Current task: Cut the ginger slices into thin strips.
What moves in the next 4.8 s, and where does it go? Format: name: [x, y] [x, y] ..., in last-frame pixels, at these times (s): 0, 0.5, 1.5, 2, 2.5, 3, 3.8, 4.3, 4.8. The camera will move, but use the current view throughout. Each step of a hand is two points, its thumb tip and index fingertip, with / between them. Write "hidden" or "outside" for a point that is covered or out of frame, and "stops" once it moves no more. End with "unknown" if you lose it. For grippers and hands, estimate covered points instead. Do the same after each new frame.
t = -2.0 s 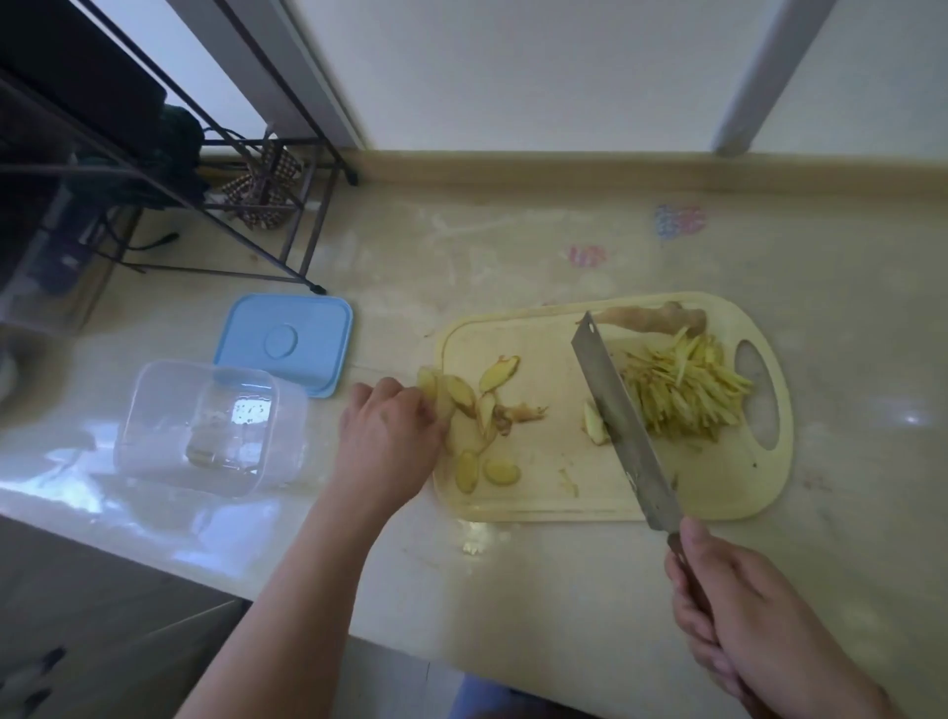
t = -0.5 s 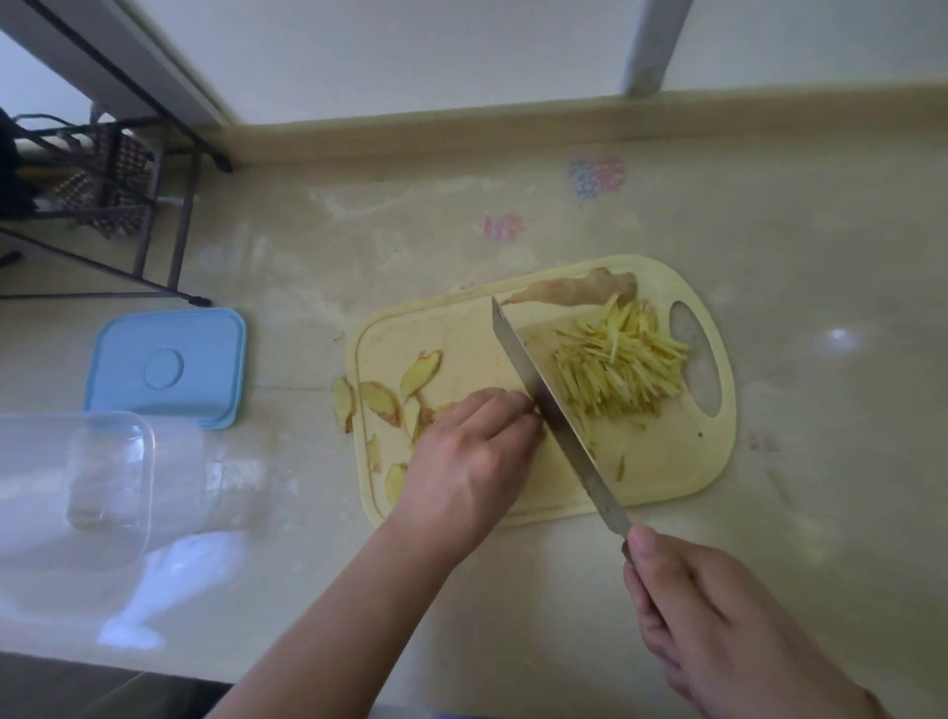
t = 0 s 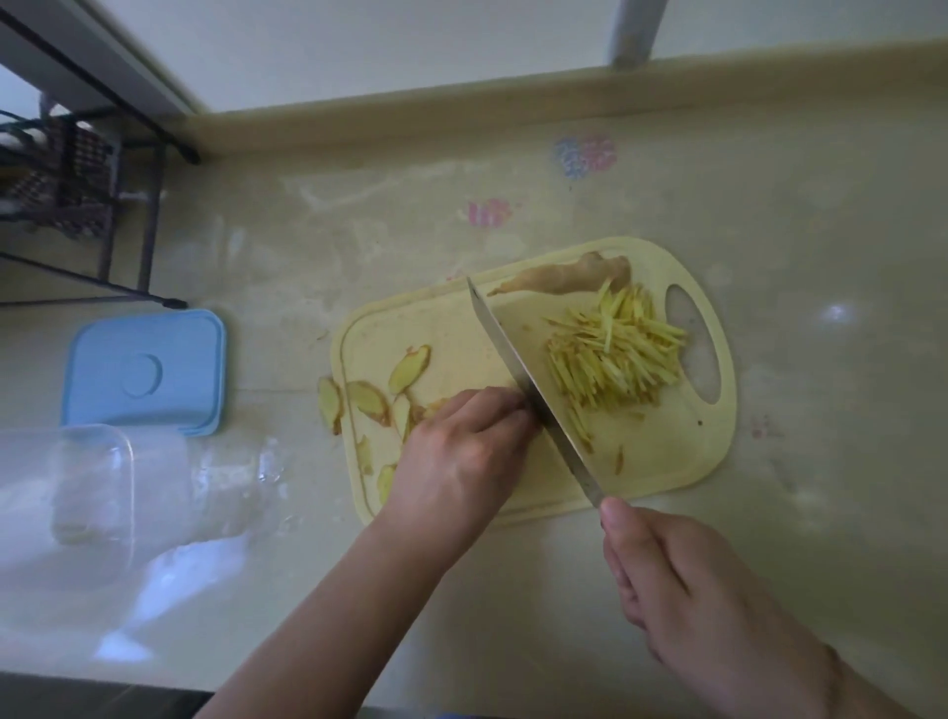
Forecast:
cleaver with wooden handle: [578, 467] [576, 463] [567, 465] [568, 467] [556, 460] [546, 459] [532, 456] [516, 451] [551, 473]
left hand: [521, 413]/[528, 413] [501, 421]/[522, 415] [499, 413]/[519, 410] [492, 420]/[514, 414] [488, 413]/[512, 410] [488, 415]/[509, 409] [485, 420]/[490, 409] [450, 448]/[474, 434] [443, 486]/[465, 485]
right hand: [603, 511]/[643, 576] [603, 506]/[641, 572] [590, 501]/[625, 577] [595, 483]/[610, 583] [570, 478]/[607, 570] [557, 492]/[595, 573] [546, 485]/[563, 574] [539, 503]/[542, 563] [589, 482]/[602, 570]

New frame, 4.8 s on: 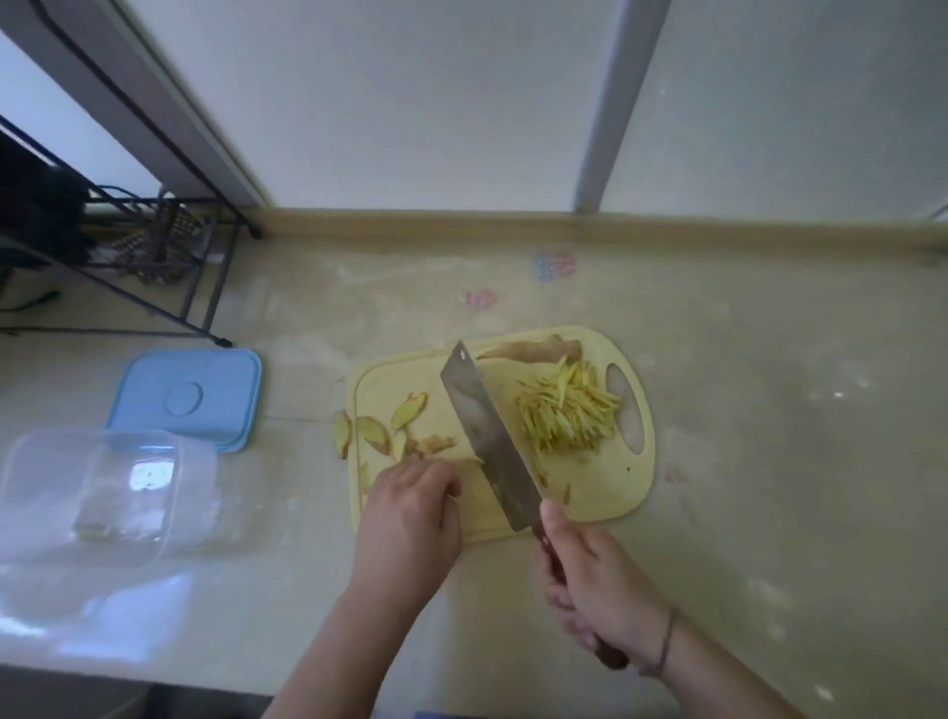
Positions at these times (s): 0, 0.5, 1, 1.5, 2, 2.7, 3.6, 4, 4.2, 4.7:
cleaver with wooden handle: [514, 489] [552, 477] [583, 472] [564, 483] [539, 517] [554, 494] [552, 497] [554, 495] stops
pointed oval ginger slice: [409, 411] [409, 411] [409, 411] [409, 411] [409, 411] [407, 402] [485, 474] hidden hidden hidden
brown-edged ginger slice: [373, 433] [373, 433] [373, 433] [373, 433] hidden hidden [372, 438] [490, 459] [497, 462] [497, 473]
left hand: [429, 499]/[447, 500] [508, 484]/[532, 470] [448, 510]/[472, 491] [584, 478]/[554, 412] [379, 472]/[384, 449] [397, 409]/[406, 375] [360, 447]/[368, 435] [493, 468]/[492, 441] [492, 464]/[493, 440] [330, 446]/[342, 419]
right hand: [541, 495]/[548, 568] [603, 529]/[587, 543] [603, 519]/[603, 492] [554, 529]/[595, 505] [571, 520]/[575, 597] [580, 504]/[585, 572] [579, 511]/[584, 577] [581, 508]/[584, 574] stops

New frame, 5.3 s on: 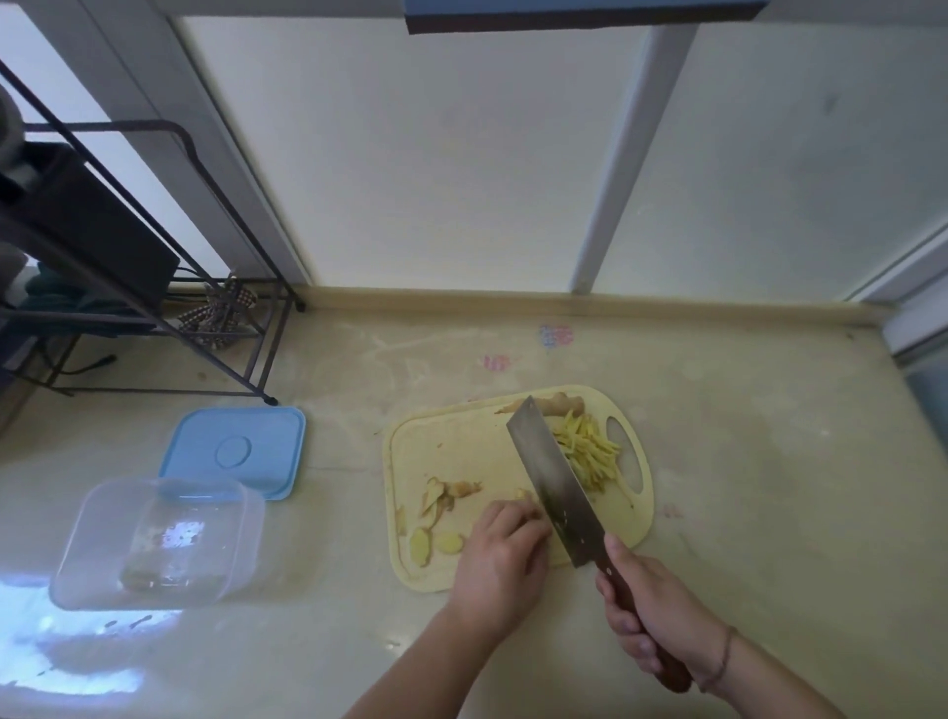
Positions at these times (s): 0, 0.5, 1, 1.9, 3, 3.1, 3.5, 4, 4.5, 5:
cleaver with wooden handle: [576, 525] [558, 528] [559, 531] [545, 509] [546, 520] [559, 511] [566, 507] [569, 518] [565, 539] [556, 526]
left hand: [543, 541]/[547, 532] [536, 532]/[522, 510] [526, 524]/[524, 520] [518, 517]/[515, 493] [505, 523]/[498, 493] [517, 523]/[506, 504] [535, 500]/[508, 480] [515, 510]/[504, 490] [522, 554]/[511, 505] [518, 522]/[509, 503]
right hand: [600, 534]/[608, 596] [569, 552]/[583, 616] [578, 546]/[586, 606] [562, 526]/[574, 584] [554, 538]/[582, 597] [577, 513]/[590, 583] [586, 514]/[594, 573] [586, 533]/[599, 588] [583, 561]/[593, 622] [576, 546]/[584, 602]

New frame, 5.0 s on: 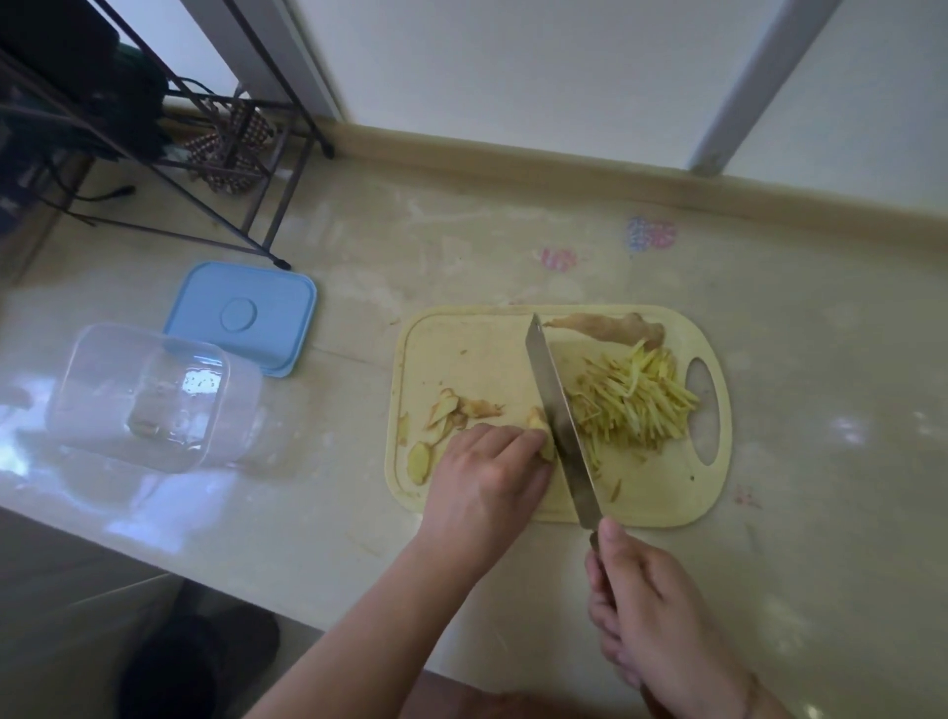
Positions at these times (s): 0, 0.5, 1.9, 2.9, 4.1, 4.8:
cleaver with wooden handle: [581, 486] [575, 452] [565, 443] [564, 452] [566, 457] [565, 445]
left hand: [539, 461]/[533, 438] [537, 422]/[535, 414] [537, 420]/[536, 423] [526, 425]/[535, 425] stops
right hand: [600, 523]/[595, 582] [594, 480]/[599, 543] [572, 465]/[590, 541] [588, 487]/[590, 562] [582, 484]/[586, 562] [582, 462]/[593, 541]

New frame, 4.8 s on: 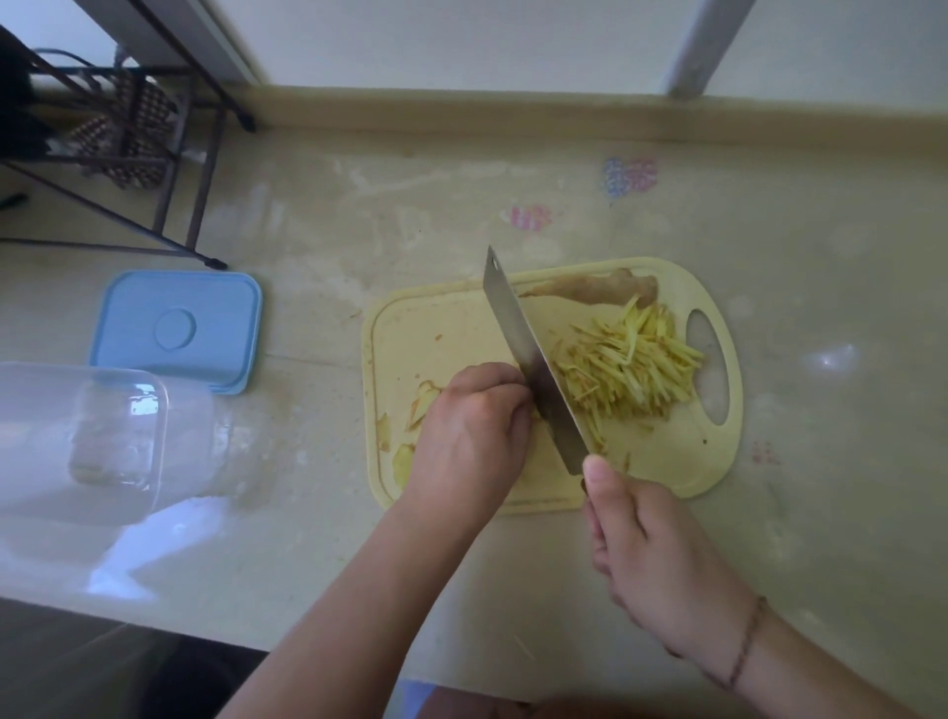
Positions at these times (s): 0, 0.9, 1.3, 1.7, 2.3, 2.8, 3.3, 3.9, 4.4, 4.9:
cleaver with wooden handle: [567, 433] [562, 448] [565, 446] [559, 436] [558, 446] [559, 443] [555, 444] [539, 460] [589, 437] [595, 452]
left hand: [513, 404]/[527, 404] [518, 407]/[525, 409] [510, 414]/[514, 419] [508, 409]/[522, 412] [497, 415]/[502, 426] [501, 411]/[509, 423] [507, 405]/[501, 429] [461, 431]/[488, 421] [456, 416]/[471, 404] [441, 417]/[415, 380]
right hand: [591, 454]/[610, 533] [600, 483]/[608, 553] [585, 459]/[607, 546] [578, 447]/[593, 542] [584, 481]/[607, 554] [587, 478]/[609, 549] [579, 468]/[600, 548] [566, 481]/[586, 564] [620, 455]/[622, 533] [624, 482]/[632, 540]

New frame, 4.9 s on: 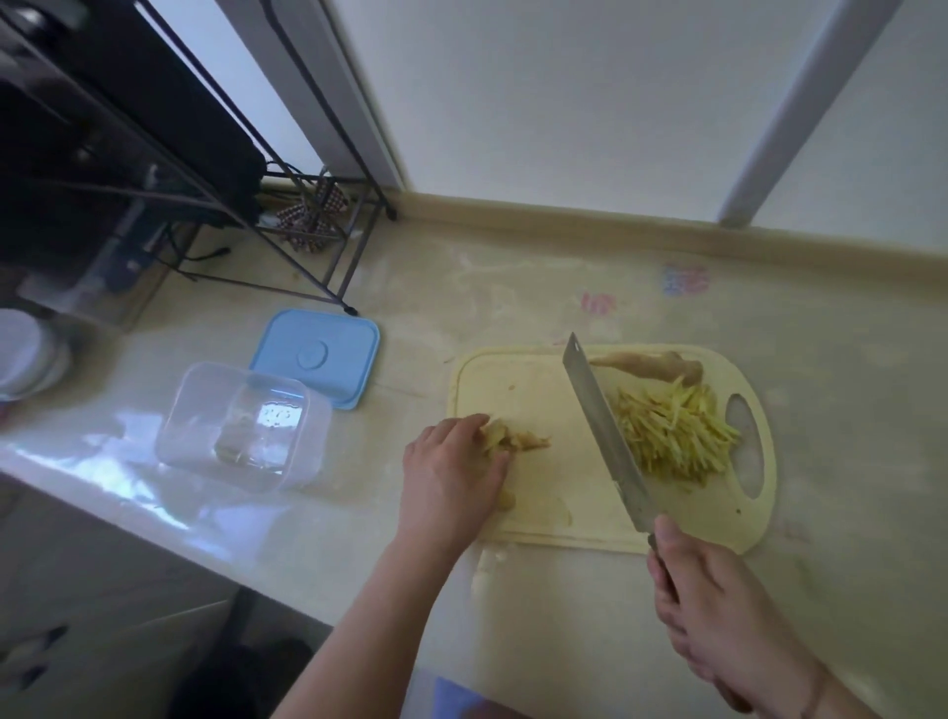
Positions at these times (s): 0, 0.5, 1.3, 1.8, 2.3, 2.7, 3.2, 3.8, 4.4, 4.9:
cleaver with wooden handle: [633, 494] [623, 497] [632, 498] [637, 499] [636, 500] [637, 505] [640, 504] [638, 500] [638, 503] [627, 522]
small round ginger slice: [504, 501] [504, 501] [496, 501] [492, 501] [566, 461] [569, 465] [590, 486] [590, 486] [593, 486] [602, 493]
narrow ginger slice: [492, 434] [492, 443] [559, 465] [561, 467] [561, 467] [561, 467] [561, 467] [565, 468] [586, 469] [591, 472]
left hand: [506, 452]/[488, 420] [487, 469]/[490, 445] [549, 469]/[540, 459] [488, 510]/[480, 492] [569, 465]/[556, 459] [558, 458]/[552, 450] [579, 476]/[572, 488] [567, 463]/[550, 435] [578, 473]/[574, 458] [585, 501]/[592, 487]
right hand: [654, 519]/[659, 576] [643, 526]/[652, 583] [653, 526]/[665, 583] [655, 523]/[667, 586] [655, 525]/[668, 588] [671, 547]/[671, 595] [658, 533]/[668, 591] [660, 529]/[667, 587] [661, 527]/[668, 588] [649, 554]/[651, 624]

